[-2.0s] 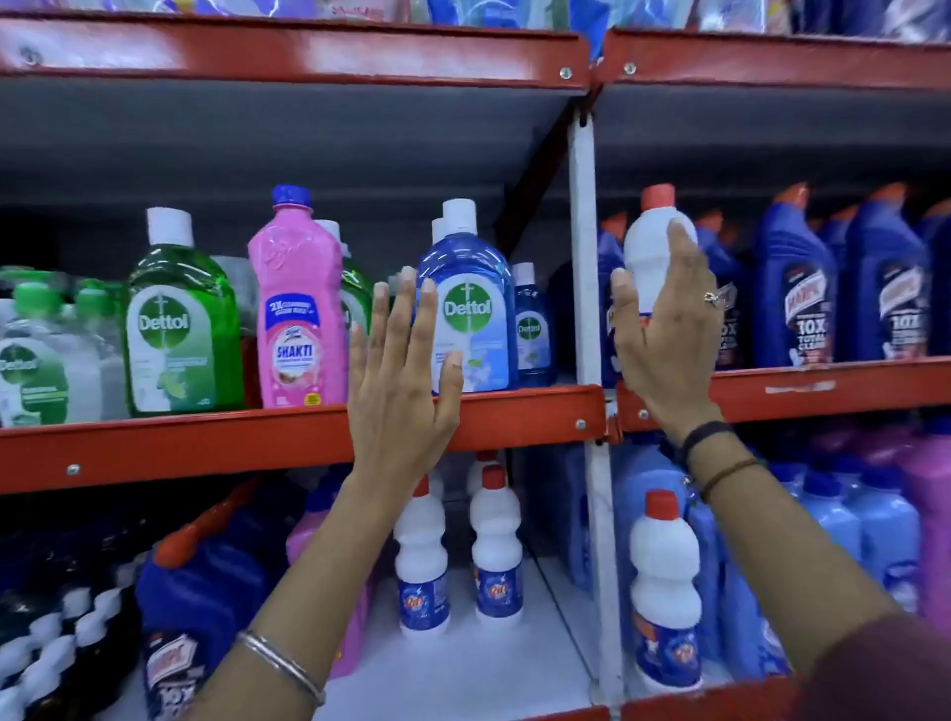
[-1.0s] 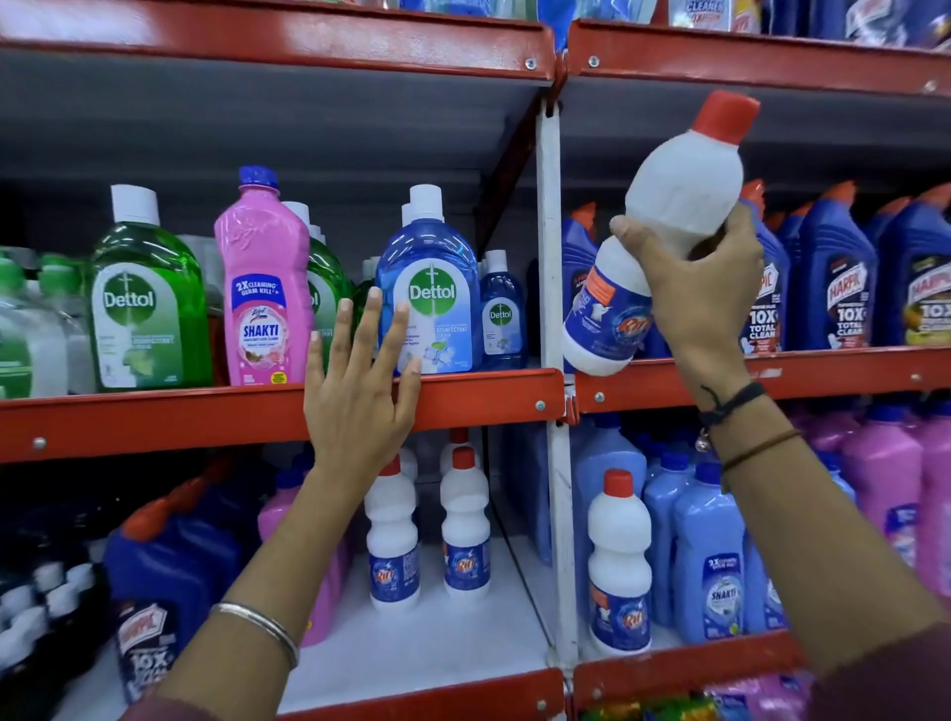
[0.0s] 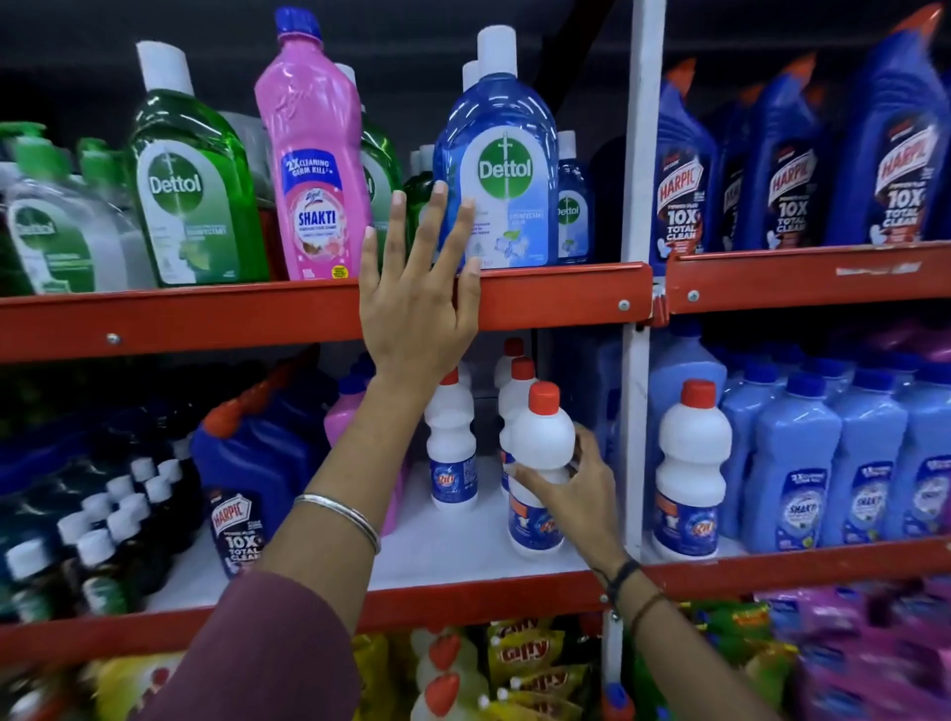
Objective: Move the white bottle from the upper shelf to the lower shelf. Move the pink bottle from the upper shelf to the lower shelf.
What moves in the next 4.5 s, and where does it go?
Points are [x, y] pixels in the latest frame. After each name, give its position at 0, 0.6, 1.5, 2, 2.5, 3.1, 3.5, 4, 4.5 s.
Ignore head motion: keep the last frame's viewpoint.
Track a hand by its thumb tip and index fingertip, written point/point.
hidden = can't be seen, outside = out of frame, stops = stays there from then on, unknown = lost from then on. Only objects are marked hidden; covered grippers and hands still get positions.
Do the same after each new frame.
white bottle with red cap: [691, 471] [691, 471] [689, 470] [662, 464] [459, 462] [450, 473] stops
pink Shakti bottle with blue cap: [311, 149] [311, 149] [311, 149] [311, 149] [311, 149] [311, 149] [311, 149] [311, 149] [331, 142]
left hand: [466, 255]/[457, 198] [467, 257]/[457, 200] [468, 255]/[456, 199] [387, 289]/[363, 227] [316, 295]/[297, 232] [316, 295]/[301, 235] [315, 299]/[299, 239] [216, 280]/[196, 220] [222, 286]/[203, 225]
right hand: [509, 470]/[553, 421] [513, 470]/[554, 432] [661, 460]/[714, 428] [628, 446]/[692, 408] [415, 463]/[478, 415] [414, 469]/[466, 432] [431, 468]/[476, 442] [307, 225]/[355, 170] [311, 193]/[370, 169]

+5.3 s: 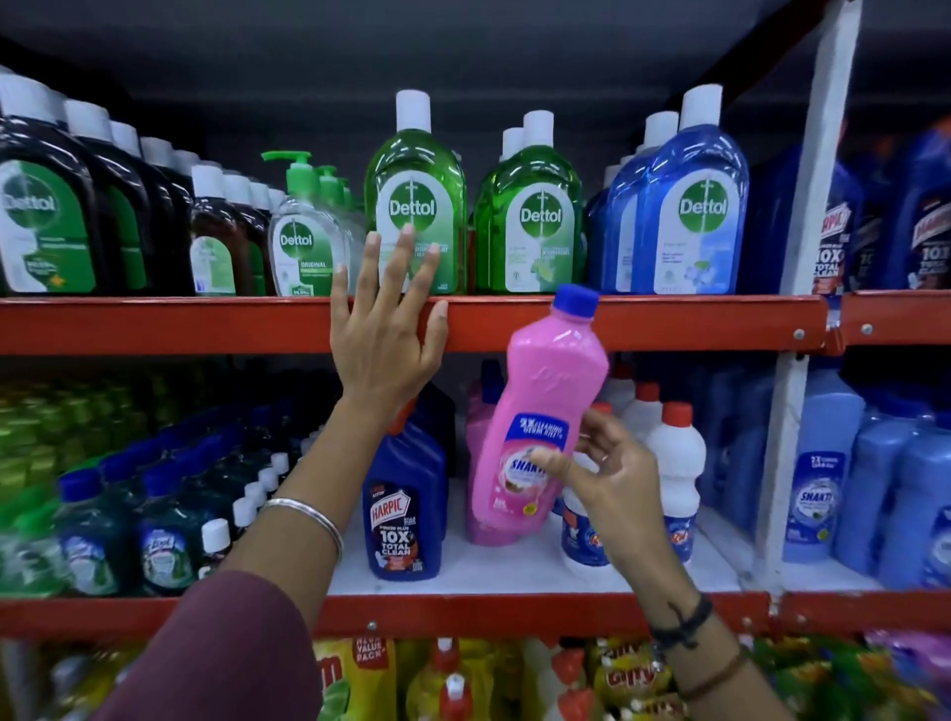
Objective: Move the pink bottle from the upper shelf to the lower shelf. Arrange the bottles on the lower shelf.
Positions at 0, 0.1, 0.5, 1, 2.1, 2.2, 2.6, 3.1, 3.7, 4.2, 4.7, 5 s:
white bottle with red cap: [585, 505] [585, 505] [585, 505] [585, 505] [585, 505] [585, 505] [585, 505] [593, 481] stops
pink Shakti bottle with blue cap: [539, 412] [522, 444] [494, 489] stops
left hand: [438, 298]/[427, 246] [437, 299]/[427, 244] [437, 298]/[428, 246] [436, 300]/[427, 248] [646, 501]/[646, 482] [644, 497]/[641, 479] [600, 510]/[602, 490] [550, 501]/[560, 480] [484, 524]/[482, 486] [464, 507]/[470, 475] [402, 528]/[413, 490] [360, 504]/[365, 466]
right hand: [534, 457]/[554, 412] [518, 487]/[539, 442] [495, 521]/[511, 485] [496, 521]/[505, 484] [745, 498]/[693, 490] [748, 501]/[695, 490] [739, 528]/[684, 504] [661, 509]/[613, 491] [580, 530]/[560, 498] [551, 508]/[519, 490] [508, 538]/[485, 508] [443, 510]/[449, 487]

